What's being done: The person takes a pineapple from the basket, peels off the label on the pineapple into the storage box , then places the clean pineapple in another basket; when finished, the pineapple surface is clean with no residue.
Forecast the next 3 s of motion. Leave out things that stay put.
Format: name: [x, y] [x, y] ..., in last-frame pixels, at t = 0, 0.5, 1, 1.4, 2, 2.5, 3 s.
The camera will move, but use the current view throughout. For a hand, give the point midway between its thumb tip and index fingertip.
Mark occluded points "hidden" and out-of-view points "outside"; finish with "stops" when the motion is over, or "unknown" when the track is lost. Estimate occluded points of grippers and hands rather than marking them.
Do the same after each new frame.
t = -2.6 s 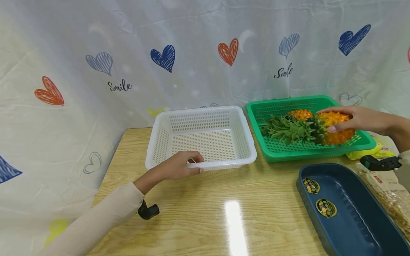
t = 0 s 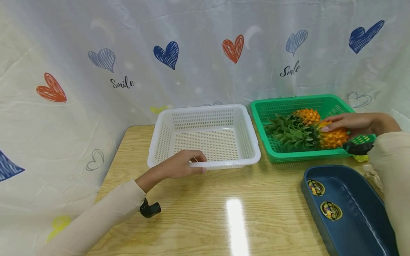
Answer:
small orange pineapple with green crown: [319, 136] [316, 138] [313, 140] stops
left hand: [204, 169] [205, 169] [204, 169] [204, 169] [205, 169] [204, 166] [202, 158]
right hand: [323, 125] [320, 129] [318, 131] [318, 133] [319, 130] [321, 125] [318, 117]

